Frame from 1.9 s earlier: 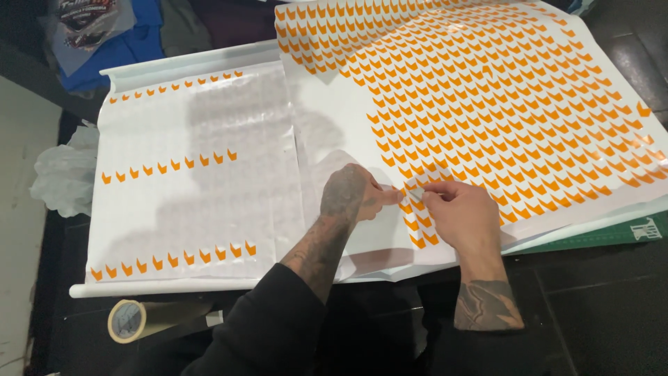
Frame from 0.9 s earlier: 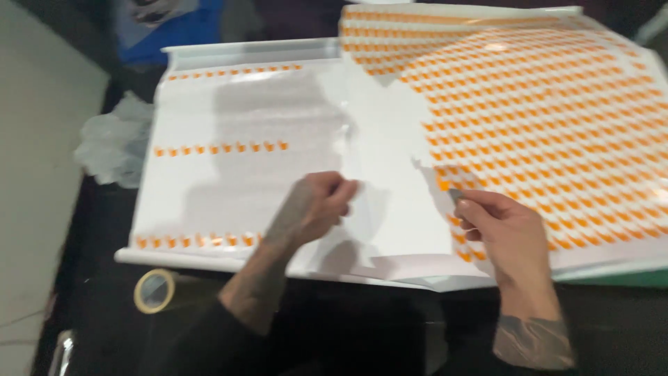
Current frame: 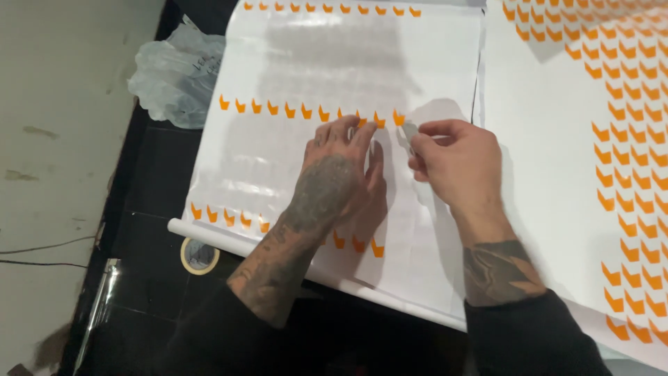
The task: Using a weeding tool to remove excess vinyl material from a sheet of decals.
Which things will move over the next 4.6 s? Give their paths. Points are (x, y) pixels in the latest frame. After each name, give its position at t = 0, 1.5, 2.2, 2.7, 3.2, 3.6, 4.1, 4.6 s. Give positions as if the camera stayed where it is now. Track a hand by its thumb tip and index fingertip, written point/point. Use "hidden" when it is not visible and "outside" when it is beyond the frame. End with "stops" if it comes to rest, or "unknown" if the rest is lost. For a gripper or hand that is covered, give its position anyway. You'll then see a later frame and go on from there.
small metal blade: (410, 131) (403, 140) (578, 211) (566, 212) (563, 195) (479, 187) (406, 215) (401, 192)
orange chevron decal: (399, 118) (390, 124) (395, 138) stops
orange chevron decal: hidden hidden (569, 211) (557, 211) (545, 182) (466, 173) (395, 201) (391, 177)
left hand: (375, 161)/(371, 125) (382, 168)/(383, 117) (570, 201)/(521, 224) (566, 206)/(517, 225) (461, 158)/(440, 183) (339, 178)/(340, 159) (354, 214)/(360, 188) (357, 222)/(367, 181)
right hand: (417, 138)/(420, 135) (411, 136)/(411, 137) (592, 222)/(592, 211) (583, 222)/(580, 215) (578, 210)/(571, 197) (491, 193)/(488, 187) (411, 224)/(418, 215) (408, 194)/(410, 192)

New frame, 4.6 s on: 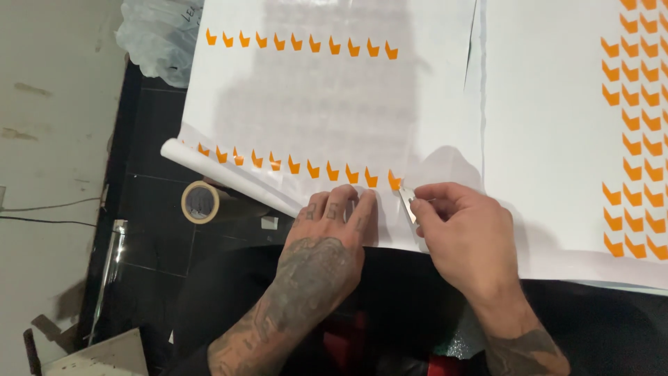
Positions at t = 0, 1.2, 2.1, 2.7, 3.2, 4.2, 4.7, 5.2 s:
small metal blade: (407, 200) (404, 205) (468, 186) (601, 175) (600, 180) (591, 169) (442, 125) (414, 122)
orange chevron decal: (395, 182) (387, 185) (381, 198) hidden hidden (383, 276) stops
orange chevron decal: hidden hidden hidden (586, 168) (588, 171) (587, 148) (425, 111) (401, 114)
left hand: (356, 239)/(366, 190) (358, 242)/(365, 186) (362, 245)/(373, 192) (581, 170)/(536, 174) (583, 168)/(532, 195) (323, 150)/(326, 155) (389, 161)/(385, 125) (388, 170)/(374, 118)
right hand: (415, 203)/(417, 197) (411, 203)/(414, 200) (480, 197)/(481, 185) (622, 182)/(620, 171) (621, 182)/(610, 178) (599, 182)/(597, 172) (453, 127)/(452, 125) (428, 123)/(425, 122)

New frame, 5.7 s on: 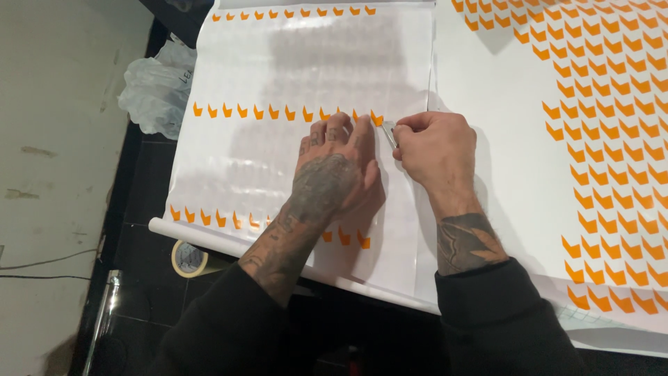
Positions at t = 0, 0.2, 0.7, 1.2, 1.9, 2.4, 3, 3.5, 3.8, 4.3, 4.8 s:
small metal blade: (389, 131) (387, 132) (570, 140) (544, 151) (557, 136) (570, 206) (377, 202) (371, 192) (374, 194) (374, 200) (536, 199)
white sheet with three decal rows: (303, 131) (303, 131) (303, 131) (303, 131) (303, 131) (284, 147) (246, 110) (280, 106) stops
orange chevron decal: (377, 119) (375, 117) (345, 90) stops
orange chevron decal: hidden hidden hidden (533, 141) (538, 122) (552, 203) (363, 188) (359, 180) (362, 181) (359, 184) (353, 199)
left hand: (371, 167)/(361, 119) (371, 166)/(372, 113) (430, 142)/(424, 109) (530, 147)/(491, 161) (523, 127)/(487, 144) (342, 213)/(309, 154) (325, 234)/(337, 206) (343, 239)/(350, 188) (340, 240)/(347, 189) (365, 263)/(352, 176) (428, 225)/(390, 197)
right hand: (401, 127)/(398, 131) (399, 128)/(397, 131) (582, 147)/(582, 148) (560, 154)/(560, 155) (570, 144)/(565, 137) (585, 213)/(583, 206) (382, 203)/(389, 197) (376, 188)/(380, 190) (380, 190)/(384, 191) (378, 194)/(383, 195) (548, 203)/(555, 199)

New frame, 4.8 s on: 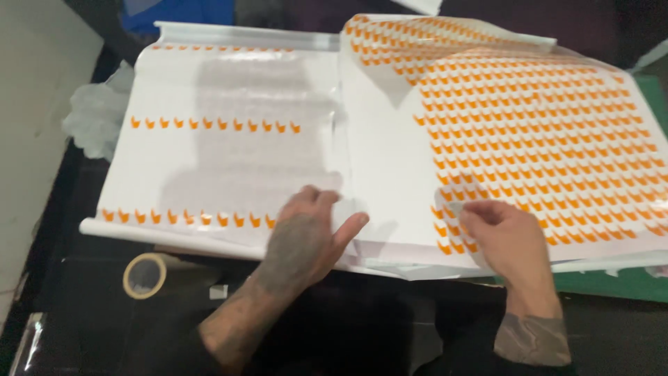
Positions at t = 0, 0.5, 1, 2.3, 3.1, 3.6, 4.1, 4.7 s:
small metal blade: (456, 210) (444, 223) (441, 226) (334, 213) (333, 214) (444, 189) (436, 220) (434, 226)
orange chevron decal: (438, 213) (438, 213) (437, 224) (316, 196) (313, 196) (314, 202) (308, 210) (308, 210)
orange chevron decal: (441, 230) (441, 230) (441, 230) (441, 230) (441, 230) (441, 230) (441, 230) (425, 221)
left hand: (367, 235)/(334, 212) (436, 226)/(403, 220) (435, 222)/(406, 237) (292, 233)/(298, 210) (304, 243)/(311, 196) (315, 234)/(313, 224) (424, 220)/(401, 217) (423, 221)/(396, 217)
right hand: (465, 213)/(470, 209) (455, 227)/(459, 222) (451, 230)/(454, 225) (340, 211)/(342, 213) (339, 211)/(343, 213) (449, 197)/(454, 194) (445, 224)/(447, 219) (443, 227)/(445, 225)

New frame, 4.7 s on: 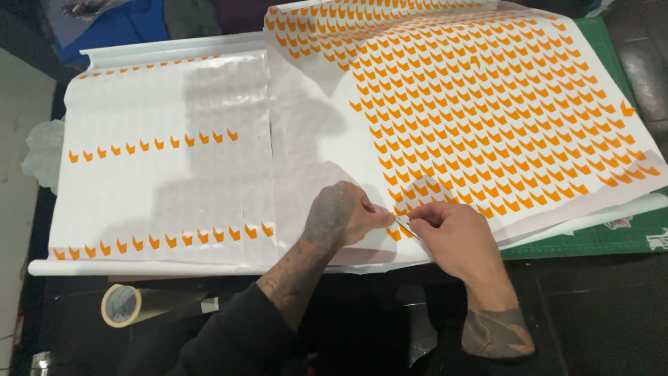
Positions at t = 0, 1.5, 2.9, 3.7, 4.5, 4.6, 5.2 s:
small metal blade: (404, 222) (312, 233) (407, 225) (415, 242) (413, 196) (416, 194) (420, 193)
white sheet with three decal rows: (167, 157) (167, 157) (167, 157) (167, 157) (178, 169) (176, 169) (155, 175)
orange chevron decal: (392, 220) (273, 224) (275, 244) stops
orange chevron decal: (395, 234) (395, 234) (395, 234) (403, 237) (394, 189) (397, 188) (404, 187)
left hand: (391, 220)/(365, 220) (275, 245)/(266, 232) (379, 224)/(361, 222) (395, 234)/(371, 237) (293, 232)/(236, 175) (293, 230)/(238, 176) (275, 236)/(220, 184)
right hand: (413, 223)/(416, 219) (317, 229)/(321, 228) (420, 231)/(421, 223) (423, 240)/(424, 235) (421, 201)/(426, 195) (423, 199)/(429, 192) (427, 198)/(437, 194)

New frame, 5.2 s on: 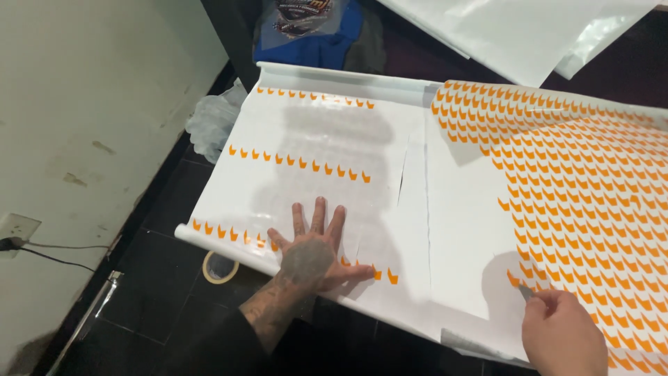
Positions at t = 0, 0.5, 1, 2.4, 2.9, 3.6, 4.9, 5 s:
small metal blade: (526, 292) (404, 221) (392, 214) (527, 232) (506, 241) (512, 238) (403, 229) (402, 229)
white sheet with three decal rows: (313, 188) (300, 211) stops
orange chevron decal: (514, 280) (391, 211) (380, 203) hidden (361, 208) (361, 208) hidden hidden
orange chevron decal: (503, 205) (503, 205) (503, 205) (503, 205) (503, 205) (517, 234) (383, 217) (383, 217)
left hand: (373, 276)/(337, 208) (371, 232)/(363, 194) (372, 236)/(362, 194) (380, 235)/(375, 205) (497, 231)/(468, 245) (501, 225)/(467, 246) (381, 254)/(371, 210) (382, 254)/(372, 210)
right hand: (535, 302)/(545, 301) (412, 225)/(413, 224) (399, 212)/(398, 213) (535, 238)/(536, 236) (519, 240)/(522, 239) (520, 240)/(518, 237) (410, 227)/(410, 228) (409, 226)/(409, 227)

